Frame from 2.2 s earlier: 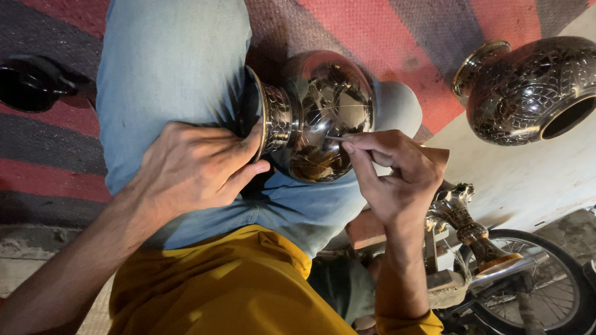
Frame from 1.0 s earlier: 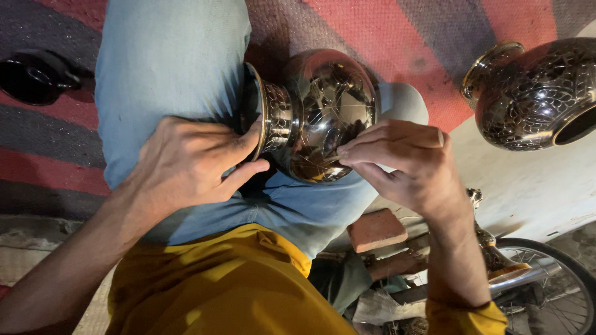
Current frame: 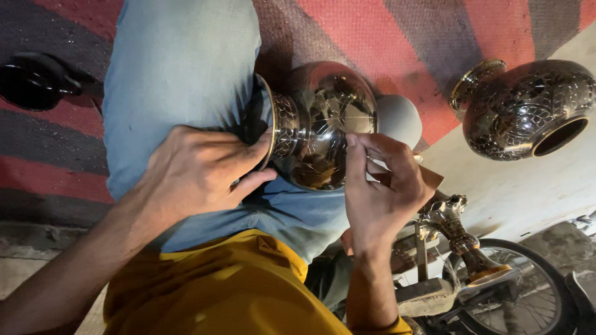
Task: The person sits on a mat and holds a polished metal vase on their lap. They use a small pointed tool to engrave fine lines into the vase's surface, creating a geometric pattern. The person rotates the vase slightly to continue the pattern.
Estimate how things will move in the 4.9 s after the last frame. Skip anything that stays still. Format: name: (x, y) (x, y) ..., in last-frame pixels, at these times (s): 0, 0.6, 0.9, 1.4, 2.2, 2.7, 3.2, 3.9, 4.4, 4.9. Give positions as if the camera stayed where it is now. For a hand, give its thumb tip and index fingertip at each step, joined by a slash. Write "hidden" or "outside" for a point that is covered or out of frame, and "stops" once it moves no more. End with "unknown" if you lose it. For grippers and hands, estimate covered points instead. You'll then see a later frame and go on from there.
pointed engraving tool with wooden handle: (389, 156) (387, 152) (385, 155) (381, 162) (384, 161) (433, 164) (397, 167) (397, 162) stops
left hand: (268, 176)/(270, 139) (270, 172)/(272, 138) (270, 174)/(272, 140) (269, 174)/(268, 142) (257, 183)/(247, 161) (263, 173)/(246, 166) (258, 179)/(247, 151) (253, 184)/(251, 152) (254, 183)/(251, 156) (254, 184)/(249, 158)
right hand: (355, 139)/(364, 136) (349, 141)/(358, 136) (348, 149)/(351, 143) (343, 161)/(345, 155) (344, 169)/(346, 163) (399, 161)/(415, 159) (364, 155)/(378, 155) (362, 152)/(373, 149) (355, 152)/(365, 149) (354, 168)/(359, 164)

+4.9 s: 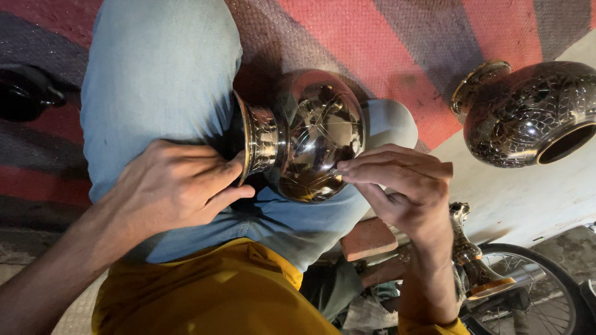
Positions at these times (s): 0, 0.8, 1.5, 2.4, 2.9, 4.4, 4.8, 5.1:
left hand: (244, 193)/(239, 166) (249, 193)/(246, 161) (251, 188)/(248, 159) (250, 189)/(247, 160) (250, 188)/(248, 160) (251, 193)/(256, 155) (251, 193)/(253, 157) (249, 195)/(251, 158)
right hand: (344, 177)/(348, 174) (354, 155)/(365, 154) (355, 158)/(363, 152) (352, 162)/(360, 156) (347, 171)/(351, 166) (353, 148)/(361, 144) (349, 153)/(355, 148) (344, 152)/(350, 149)

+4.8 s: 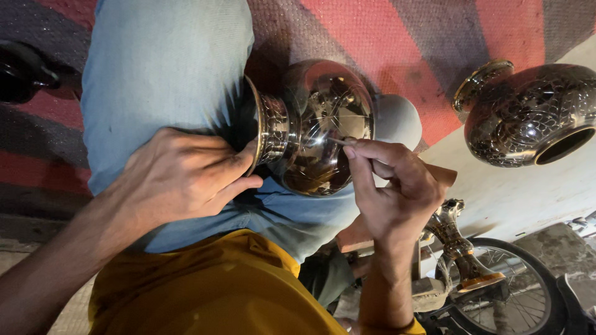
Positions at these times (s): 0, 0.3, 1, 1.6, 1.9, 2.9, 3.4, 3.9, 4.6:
right hand: (354, 148)/(361, 142) (349, 147)/(356, 144) (346, 159)/(351, 155) (344, 170)/(349, 170) (343, 176)/(348, 173) (357, 135)/(366, 131) (349, 144)/(357, 139) (347, 150)/(353, 142) (343, 156)/(344, 149)

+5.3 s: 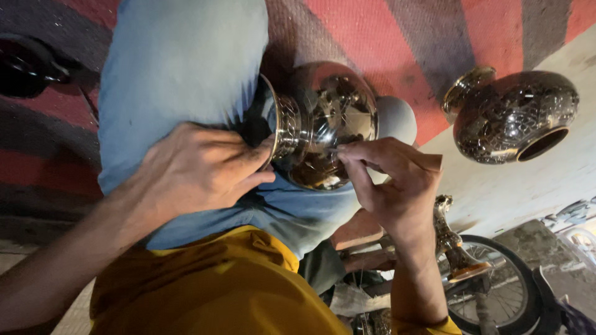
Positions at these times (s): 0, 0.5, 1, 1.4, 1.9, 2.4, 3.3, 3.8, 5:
pointed engraving tool with wooden handle: (386, 155) (382, 165) (424, 162) (416, 171) (399, 167) (396, 169) (401, 160) (396, 165) (396, 168)
left hand: (266, 182)/(267, 150) (266, 176)/(267, 147) (255, 169)/(260, 139) (273, 163)/(269, 127) (248, 182)/(256, 144) (249, 180)/(255, 142) (251, 178)/(255, 145) (249, 179)/(257, 141) (253, 179)/(261, 144)
right hand: (346, 153)/(348, 146) (340, 171)/(345, 168) (389, 162)/(398, 156) (378, 164)/(396, 159) (367, 153)/(379, 156) (362, 153)/(373, 154) (359, 171)/(366, 163) (363, 154)/(376, 152) (361, 158)/(372, 154)

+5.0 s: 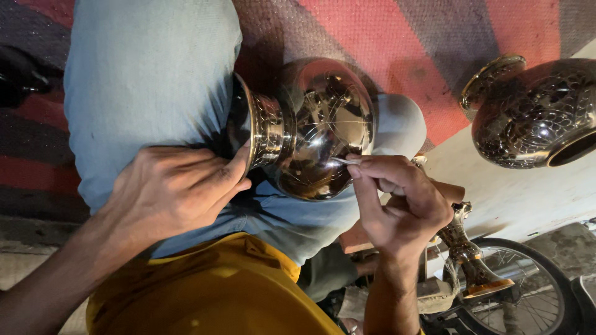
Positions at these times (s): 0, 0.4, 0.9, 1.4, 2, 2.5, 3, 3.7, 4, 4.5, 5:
pointed engraving tool with wooden handle: (398, 176) (397, 175) (394, 173) (397, 171) (392, 170) (395, 169) (395, 165) (393, 163) (391, 164) (390, 168) (389, 169)
right hand: (358, 164)/(370, 161) (353, 167)/(363, 167) (350, 167)/(357, 165) (350, 176)/(352, 175) (355, 157)/(370, 152) (360, 148)/(370, 148) (359, 152)/(369, 146) (349, 152)/(356, 150) (348, 154)/(353, 153) (342, 161)/(347, 162) (341, 174)/(345, 174)

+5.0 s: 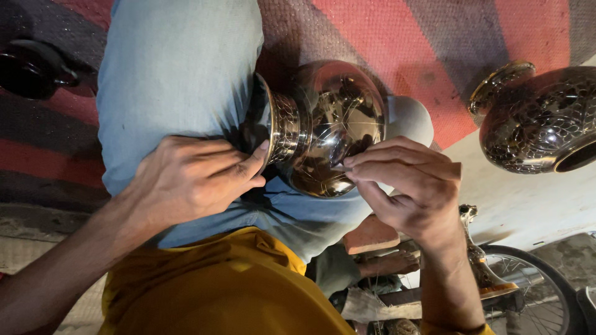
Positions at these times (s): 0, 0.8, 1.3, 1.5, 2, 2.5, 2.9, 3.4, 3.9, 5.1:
pointed engraving tool with wooden handle: (398, 168) (408, 160) (401, 165) (402, 165) (400, 160) (397, 159) (395, 162) (393, 165) (389, 170) (430, 174)
left hand: (258, 187)/(267, 147) (260, 187)/(269, 147) (262, 187)/(271, 150) (264, 185)/(275, 149) (262, 186)/(274, 150) (262, 187)/(273, 150) (263, 185)/(275, 148) (265, 186)/(277, 149) (263, 186)/(276, 145) (266, 162)/(271, 108)
right hand: (350, 172)/(355, 172) (359, 161)/(368, 156) (364, 145)/(377, 141) (366, 145)/(376, 143) (359, 148)/(367, 141) (358, 150)/(360, 146) (354, 153)/(356, 149) (353, 158)/(354, 151) (345, 167)/(348, 160) (388, 169)/(408, 161)

